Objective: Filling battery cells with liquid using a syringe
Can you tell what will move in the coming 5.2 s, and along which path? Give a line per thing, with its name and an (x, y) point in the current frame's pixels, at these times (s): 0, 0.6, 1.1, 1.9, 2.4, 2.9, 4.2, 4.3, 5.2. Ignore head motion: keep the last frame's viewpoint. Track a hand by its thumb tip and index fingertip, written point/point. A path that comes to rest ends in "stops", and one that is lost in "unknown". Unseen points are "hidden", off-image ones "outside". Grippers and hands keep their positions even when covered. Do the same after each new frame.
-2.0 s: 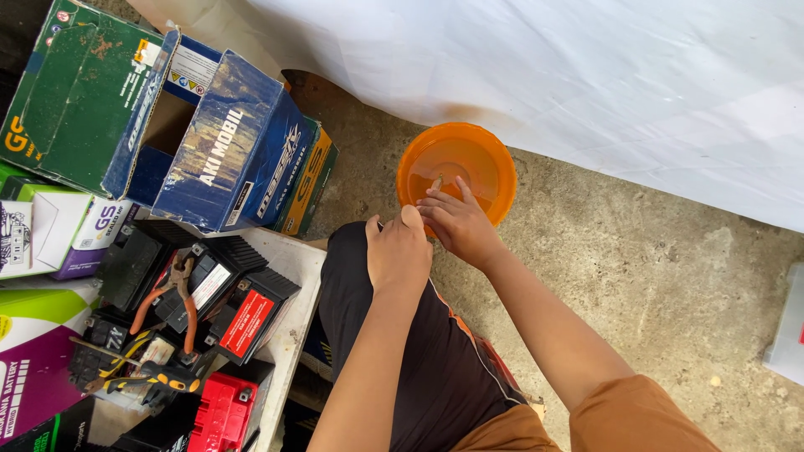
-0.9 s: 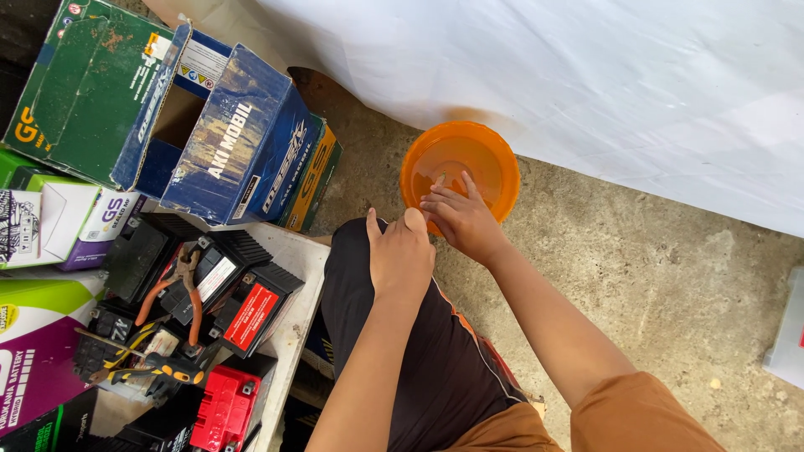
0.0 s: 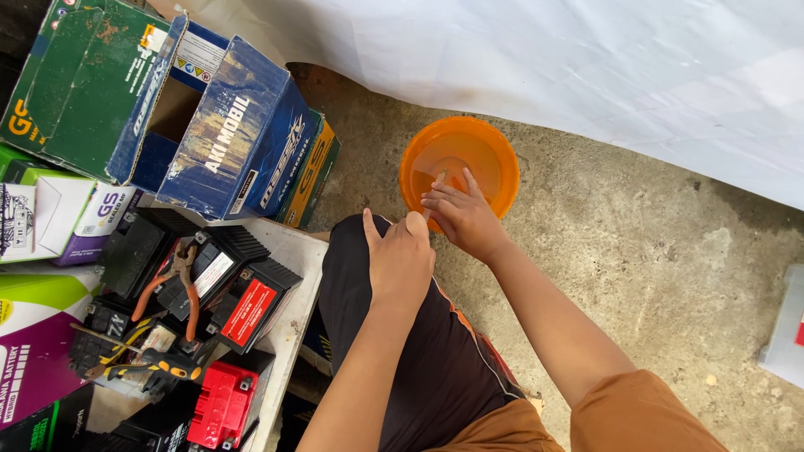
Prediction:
clear plastic syringe with green needle hub: (431, 198) (432, 198) (429, 199) (442, 207) (447, 257) (332, 396) outside outside outside
left hand: (409, 237)/(415, 242) (408, 237)/(415, 242) (410, 242)/(413, 241) (426, 250)/(419, 238) (390, 345)/(367, 330) outside outside outside outside
right hand: (431, 212)/(426, 204) (431, 213)/(426, 205) (430, 213)/(424, 206) (442, 215)/(443, 191) (434, 266)/(454, 224) (329, 424)/(315, 351) outside outside outside

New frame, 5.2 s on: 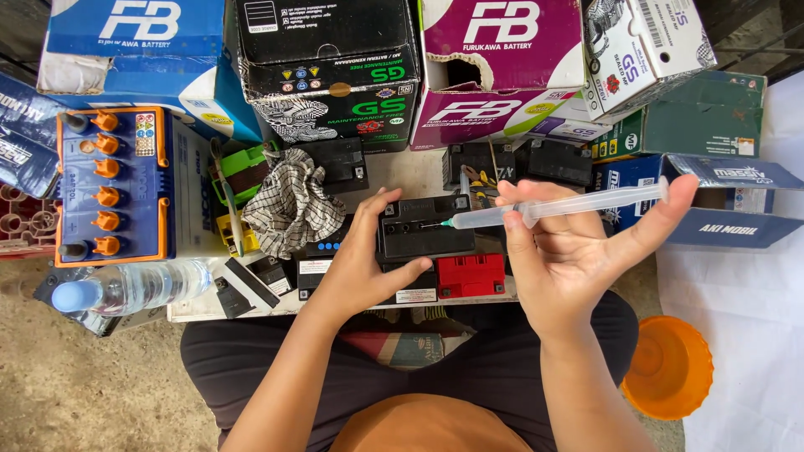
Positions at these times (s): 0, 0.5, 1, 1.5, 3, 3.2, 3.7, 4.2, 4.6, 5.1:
clear plastic syringe with green needle hub: (549, 208) (541, 205) (546, 209) (548, 208) (544, 211) (542, 210) (535, 210) (530, 209) stops
left hand: (424, 264)/(398, 194) (350, 204)/(409, 193) (438, 259)/(404, 197) stops
right hand: (509, 215)/(680, 195) (501, 214)/(660, 183) (506, 215)/(668, 190) (506, 218)/(661, 189) (501, 221)/(641, 191) (502, 222)/(641, 193) (501, 223)/(632, 194) (501, 222)/(625, 192) (500, 221)/(624, 191) (500, 220)/(615, 193)

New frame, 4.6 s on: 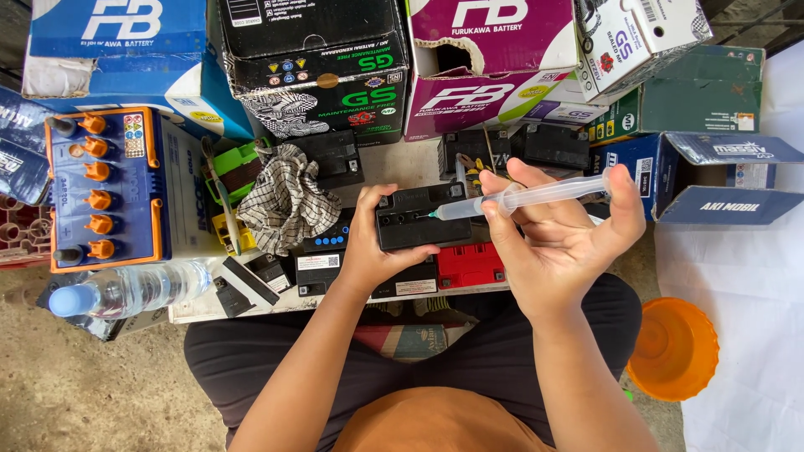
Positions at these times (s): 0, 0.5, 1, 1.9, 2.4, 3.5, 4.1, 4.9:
right hand: (490, 212)/(613, 176) (489, 211)/(603, 178) (493, 211)/(627, 171) (489, 216)/(601, 182) (489, 216)/(601, 181) (488, 213)/(590, 182) (489, 213)/(587, 183) (487, 214)/(578, 184)

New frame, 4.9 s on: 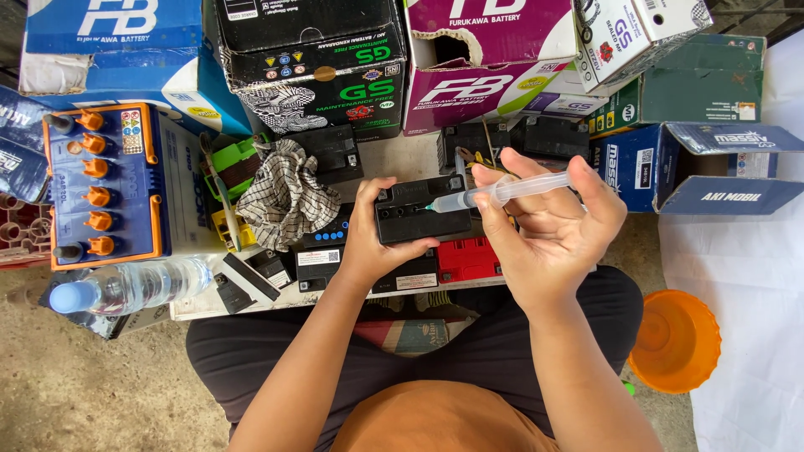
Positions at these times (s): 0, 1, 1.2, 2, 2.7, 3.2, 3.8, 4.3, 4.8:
right hand: (483, 207)/(574, 173) (483, 208)/(569, 177) (483, 209)/(568, 179) (481, 206)/(563, 180) (487, 200)/(571, 161) (478, 204)/(570, 159) (480, 203)/(557, 162) (477, 205)/(546, 165) (478, 206)/(539, 167)

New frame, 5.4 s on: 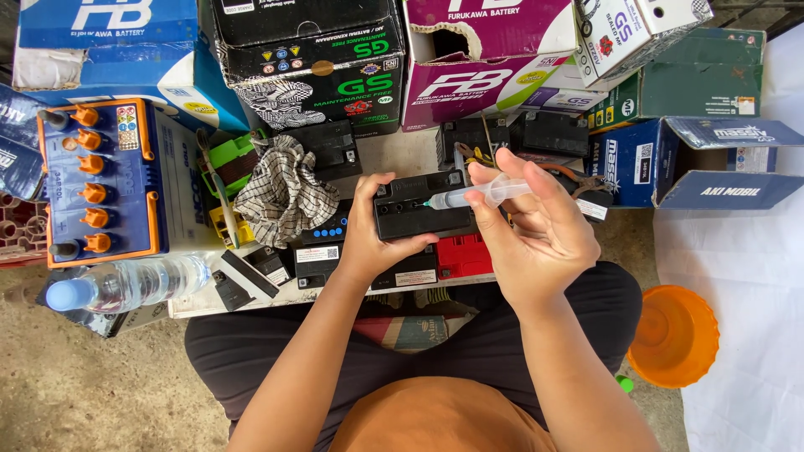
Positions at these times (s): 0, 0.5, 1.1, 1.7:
right hand: (475, 203)/(526, 165) (473, 199)/(517, 165) (472, 202)/(516, 171) (472, 202)/(509, 174)

